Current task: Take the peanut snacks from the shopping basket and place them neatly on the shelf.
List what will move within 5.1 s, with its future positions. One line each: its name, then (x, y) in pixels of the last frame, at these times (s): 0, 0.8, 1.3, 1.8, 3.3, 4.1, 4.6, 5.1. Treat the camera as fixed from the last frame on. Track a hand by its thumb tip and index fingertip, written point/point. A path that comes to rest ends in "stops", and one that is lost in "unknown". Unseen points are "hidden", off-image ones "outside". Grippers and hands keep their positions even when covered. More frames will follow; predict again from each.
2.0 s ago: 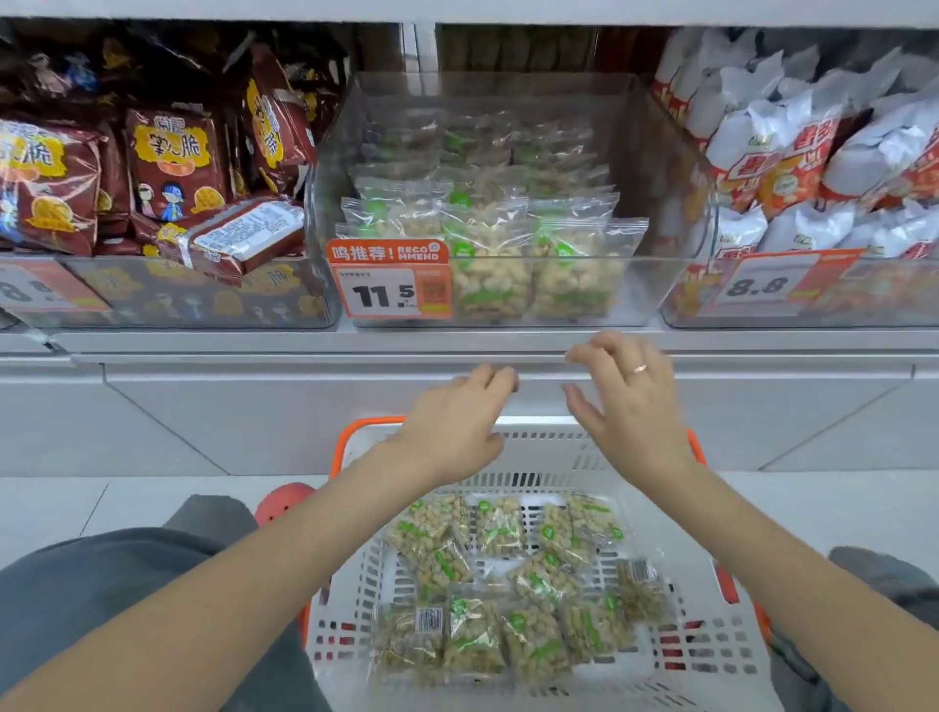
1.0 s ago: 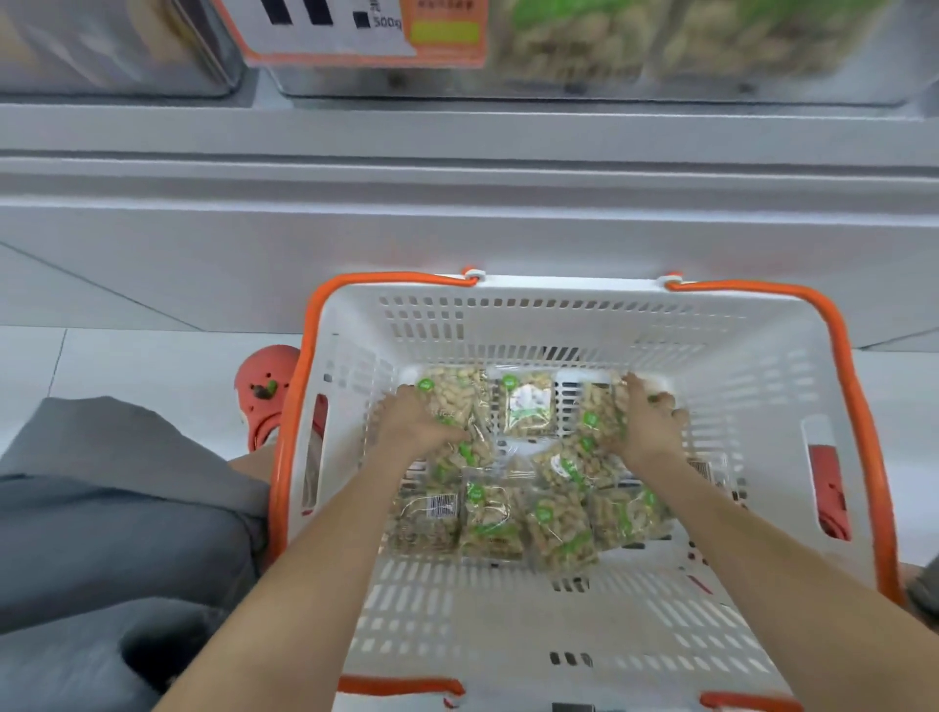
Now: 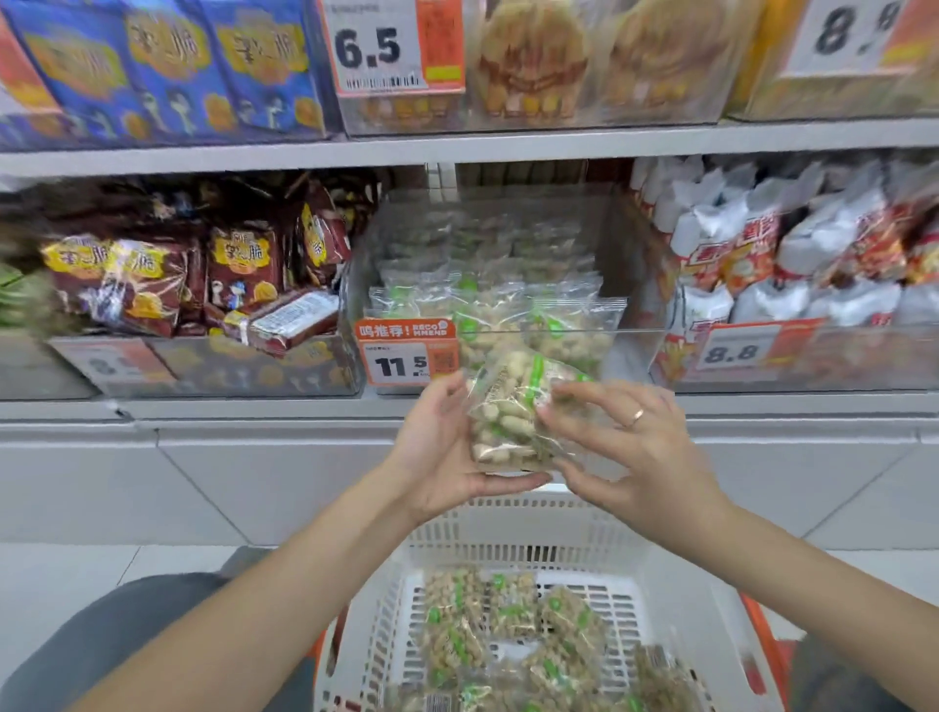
clear peanut packet with green label: (491, 418) (518, 386) (527, 401) (548, 423) hidden hidden hidden hidden
clear peanut packet with green label: (525, 408) (571, 396) (600, 392) (582, 425) (419, 193) (417, 202) stops
left hand: (485, 376)/(537, 400) (564, 447)/(536, 372) (526, 434)/(547, 381) (594, 479)/(571, 407) (407, 351)/(431, 293) stops
right hand: (555, 451)/(536, 407) (579, 409)/(579, 372) (605, 378)/(590, 361) (571, 419)/(560, 370) (395, 180)/(429, 181) (390, 204)/(441, 191) (408, 214)/(453, 178) (419, 224)/(449, 185)

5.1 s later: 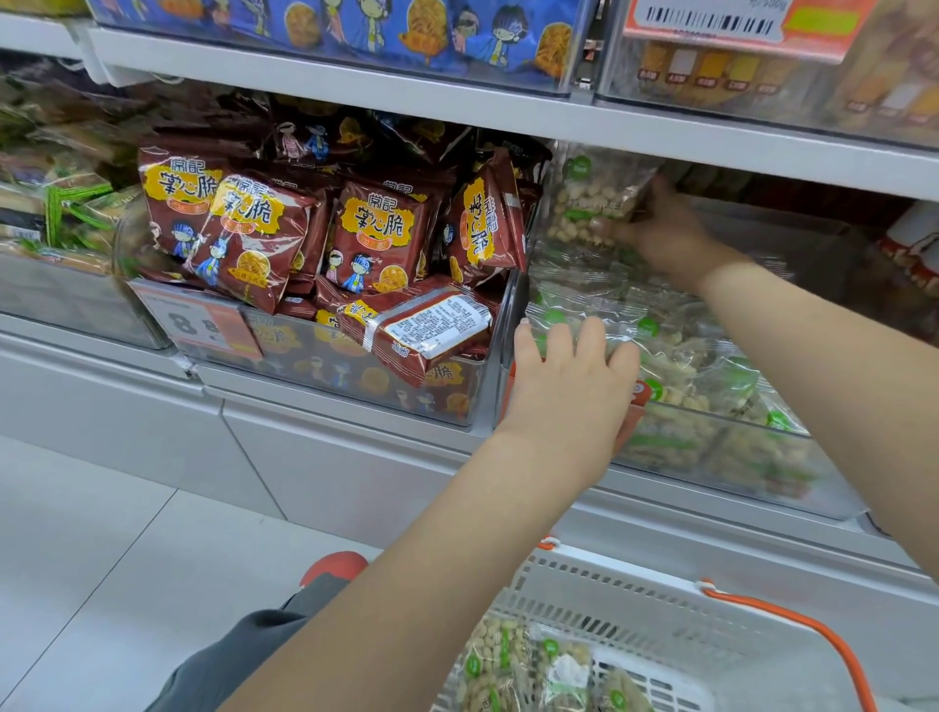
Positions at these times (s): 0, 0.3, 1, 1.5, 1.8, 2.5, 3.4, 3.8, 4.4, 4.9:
clear peanut packet with green label: outside outside outside outside outside outside (822, 597) (834, 609) (807, 587) (785, 601)
clear peanut packet with green label: outside outside outside outside outside outside outside outside outside (906, 636)
left hand: (573, 404)/(618, 330) (575, 405)/(618, 328) (645, 513)/(673, 520) outside outside outside/(557, 701) (792, 517)/(758, 498) (739, 491)/(771, 511) (732, 458)/(735, 475) (731, 470)/(747, 500)
right hand: (585, 225)/(627, 181) (594, 221)/(658, 172) (731, 516)/(765, 485) outside outside outside outside/(861, 566) outside/(912, 640) outside/(828, 553) (904, 599)/(813, 562)

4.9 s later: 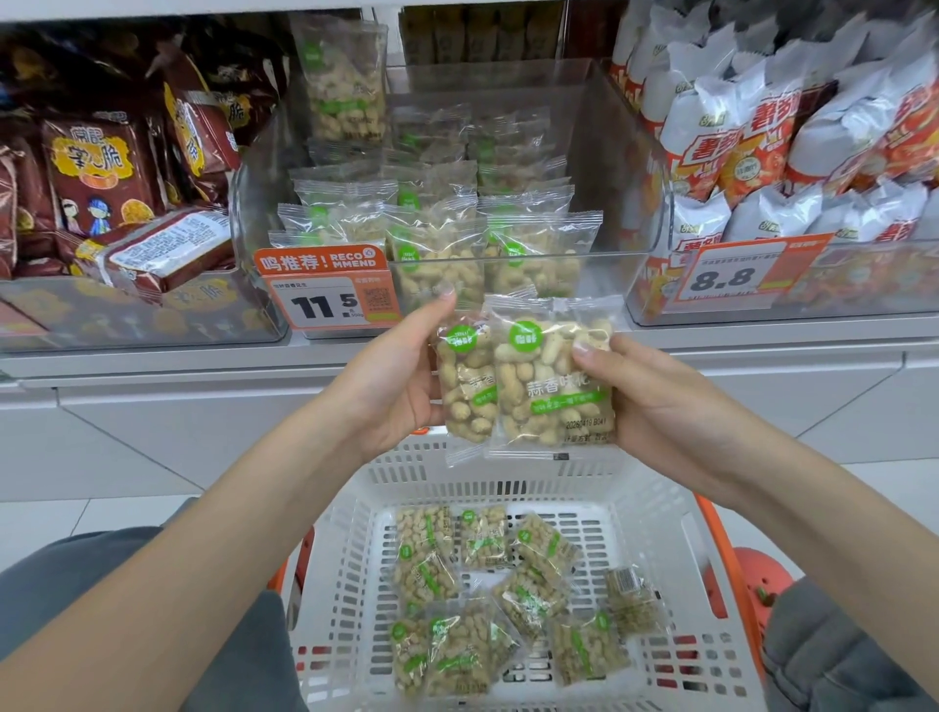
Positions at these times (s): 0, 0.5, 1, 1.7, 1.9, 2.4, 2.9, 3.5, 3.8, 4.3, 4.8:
clear peanut packet with green label: (553, 374) (528, 356) (526, 349) (348, 78) (328, 71) (311, 109) (325, 120) stops
clear peanut packet with green label: (467, 649) (467, 649) (467, 649) (467, 649) (467, 649) (467, 649) (467, 649) (467, 649) (467, 649) (470, 652) (466, 626)
left hand: (457, 299)/(494, 324) (566, 383)/(551, 327) (559, 438)/(512, 319) (326, 356)/(336, 255) (315, 373)/(336, 268) (322, 373)/(336, 263) (325, 360)/(336, 250) (325, 343)/(350, 259) (405, 457)/(434, 423) (462, 632)/(436, 599) (466, 617)/(461, 596)
right hand: (568, 352)/(529, 352) (561, 331)/(537, 319) (509, 387)/(511, 321) (309, 102)/(389, 46) (293, 108)/(359, 56) (284, 72)/(344, 51) (321, 83)/(380, 55) (342, 115)/(404, 84) (485, 363)/(510, 321) (545, 580)/(561, 517) (515, 568)/(560, 539)

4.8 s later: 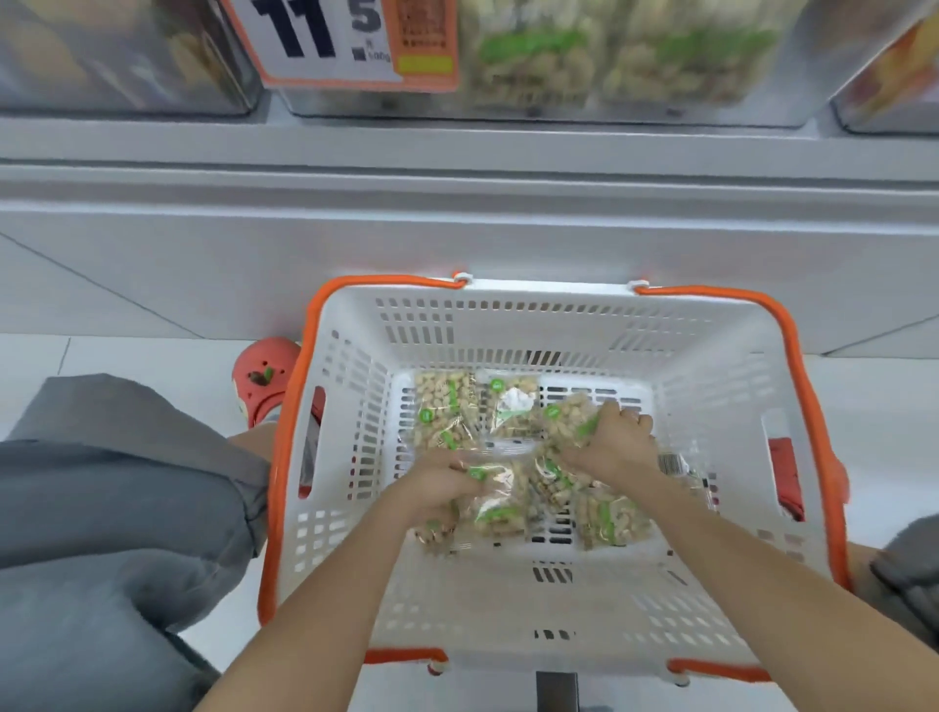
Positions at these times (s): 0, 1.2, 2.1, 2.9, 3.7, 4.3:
clear peanut packet with green label: (491, 496) outside (679, 0) hidden hidden hidden
clear peanut packet with green label: (572, 421) (800, 221) (920, 108) (834, 138) outside outside
left hand: (496, 492)/(489, 470) (686, 280)/(647, 51) (588, 177)/(573, 73) (812, 380)/(709, 110) (434, 116)/outside (431, 170)/(378, 40)
right hand: (550, 445)/(601, 418) (919, 194)/(721, 162) outside/(816, 93) outside unknown

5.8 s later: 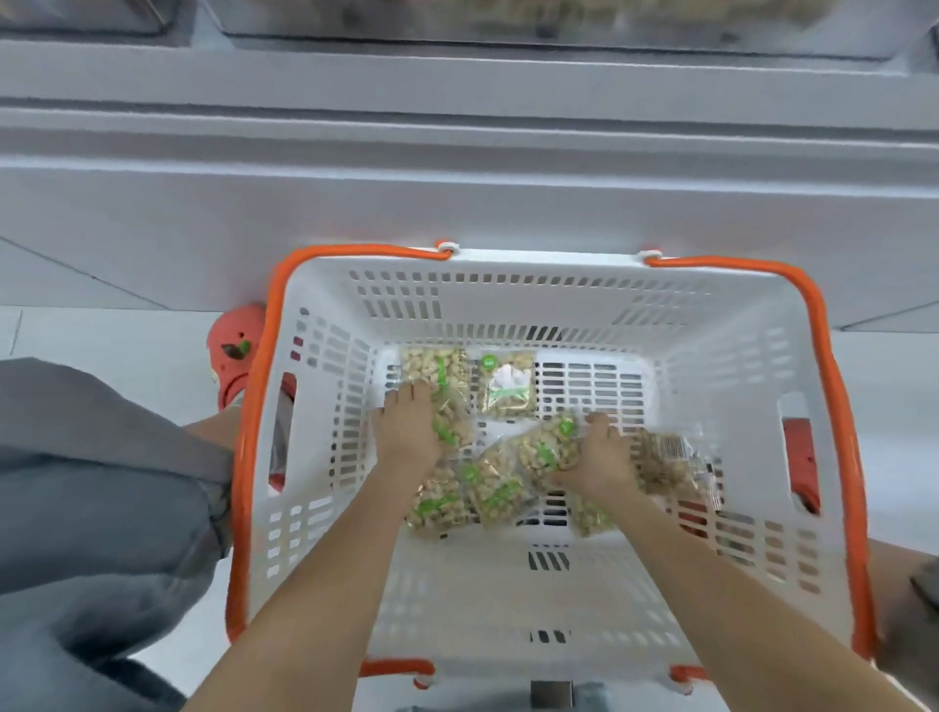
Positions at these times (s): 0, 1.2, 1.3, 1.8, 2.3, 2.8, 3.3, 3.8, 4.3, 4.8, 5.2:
clear peanut packet with green label: (445, 426) outside hidden (776, 59) hidden (696, 118) (755, 85) hidden hidden hidden hidden
left hand: (445, 445)/(424, 391) (709, 238)/outside (823, 196)/outside (745, 166)/outside unknown
right hand: (543, 480)/(588, 419) outside unknown

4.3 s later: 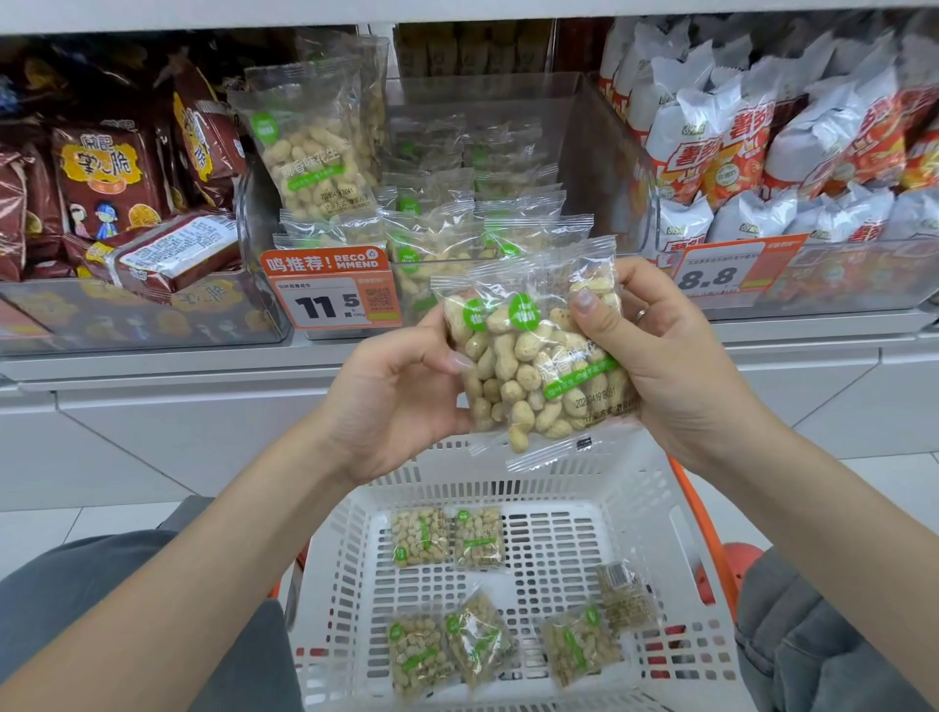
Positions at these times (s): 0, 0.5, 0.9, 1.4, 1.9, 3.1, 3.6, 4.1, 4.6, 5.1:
clear peanut packet with green label: (475, 349) (466, 349) (464, 343) hidden hidden (211, 287) (253, 292) (326, 436) (306, 521) (354, 465)
clear peanut packet with green label: (560, 357) (566, 354) (525, 349) (413, 122) (360, 136) (300, 167) (301, 160) (303, 174) stops
clear peanut packet with green label: (478, 637) (478, 637) (478, 637) (478, 637) (478, 637) (478, 637) (478, 637) (478, 637) (459, 632) (438, 464)
left hand: (463, 376)/(509, 330) (446, 383)/(502, 315) (554, 431)/(499, 328) (413, 311)/(370, 292) (348, 267)/(316, 253) (179, 232)/(199, 256) (206, 228)/(229, 255) (319, 388)/(325, 405) (305, 476)/(314, 503) (345, 424)/(358, 439)
right hand: (577, 304)/(579, 300) (583, 302)/(590, 301) (521, 320)/(564, 270) (366, 170)/(423, 100) (318, 167)/(377, 116) (301, 184)/(352, 147) (304, 176)/(372, 115) (460, 484)/(464, 461) (460, 662)/(479, 644) (460, 453)/(454, 441)

